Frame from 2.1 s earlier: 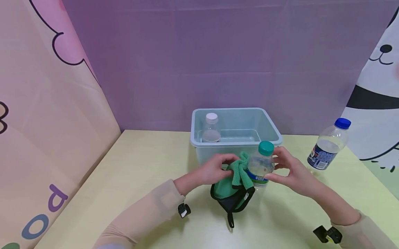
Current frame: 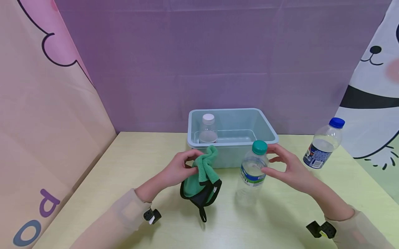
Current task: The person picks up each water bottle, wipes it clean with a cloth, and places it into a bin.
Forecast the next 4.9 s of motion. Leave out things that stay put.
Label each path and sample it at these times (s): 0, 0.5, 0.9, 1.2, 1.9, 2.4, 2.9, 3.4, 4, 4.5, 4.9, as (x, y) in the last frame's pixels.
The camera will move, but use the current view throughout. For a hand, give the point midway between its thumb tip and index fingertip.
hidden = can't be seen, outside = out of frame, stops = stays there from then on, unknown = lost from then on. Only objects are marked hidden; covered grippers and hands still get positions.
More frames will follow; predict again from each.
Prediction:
green cloth with black trim: (201, 180) (201, 179) (203, 180) (203, 180) (211, 173) (230, 167) (230, 181) (226, 189) (234, 167) (227, 187) (224, 189)
left hand: (199, 163) (199, 162) (200, 163) (200, 163) (207, 156) (229, 151) (229, 163) (227, 171) (232, 149) (226, 169) (225, 172)

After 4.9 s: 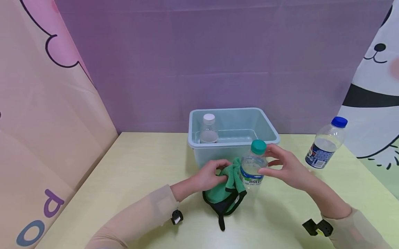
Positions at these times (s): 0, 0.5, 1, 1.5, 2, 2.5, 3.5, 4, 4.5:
green cloth with black trim: (225, 189) (233, 167) (232, 173) (224, 190) (228, 181) (232, 169) (224, 189) (233, 167) (228, 183)
left hand: (226, 172) (228, 151) (229, 154) (225, 174) (227, 164) (230, 151) (225, 172) (230, 150) (226, 165)

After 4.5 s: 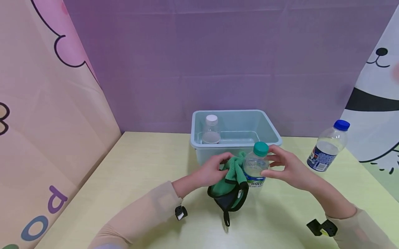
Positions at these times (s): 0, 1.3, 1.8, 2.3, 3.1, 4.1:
green cloth with black trim: (229, 183) (229, 170) (212, 176) (207, 175) stops
left hand: (228, 166) (226, 153) (210, 159) (203, 158) stops

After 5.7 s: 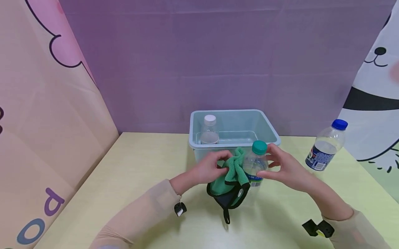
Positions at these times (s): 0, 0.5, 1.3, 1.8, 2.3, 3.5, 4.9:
green cloth with black trim: (229, 181) (223, 192) (231, 174) (221, 193) (232, 169) (226, 182) (223, 190)
left hand: (226, 166) (224, 177) (229, 157) (224, 177) (230, 152) (226, 165) (225, 172)

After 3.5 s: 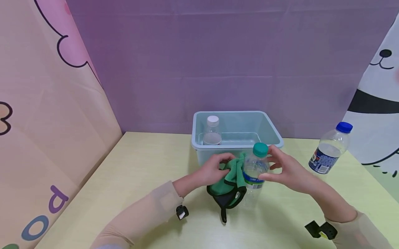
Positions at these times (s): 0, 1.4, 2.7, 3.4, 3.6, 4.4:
green cloth with black trim: (228, 183) (225, 191) (219, 177) (212, 177) stops
left hand: (228, 166) (227, 173) (216, 159) (208, 159) stops

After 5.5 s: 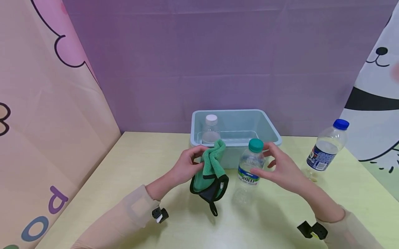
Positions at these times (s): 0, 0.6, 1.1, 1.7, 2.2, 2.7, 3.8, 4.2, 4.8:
green cloth with black trim: (209, 174) (218, 167) (230, 171) (223, 190) (231, 166) (226, 181) (234, 169) (226, 185) (226, 179)
left hand: (205, 157) (216, 152) (227, 154) (224, 172) (227, 150) (224, 165) (230, 151) (226, 167) (226, 163)

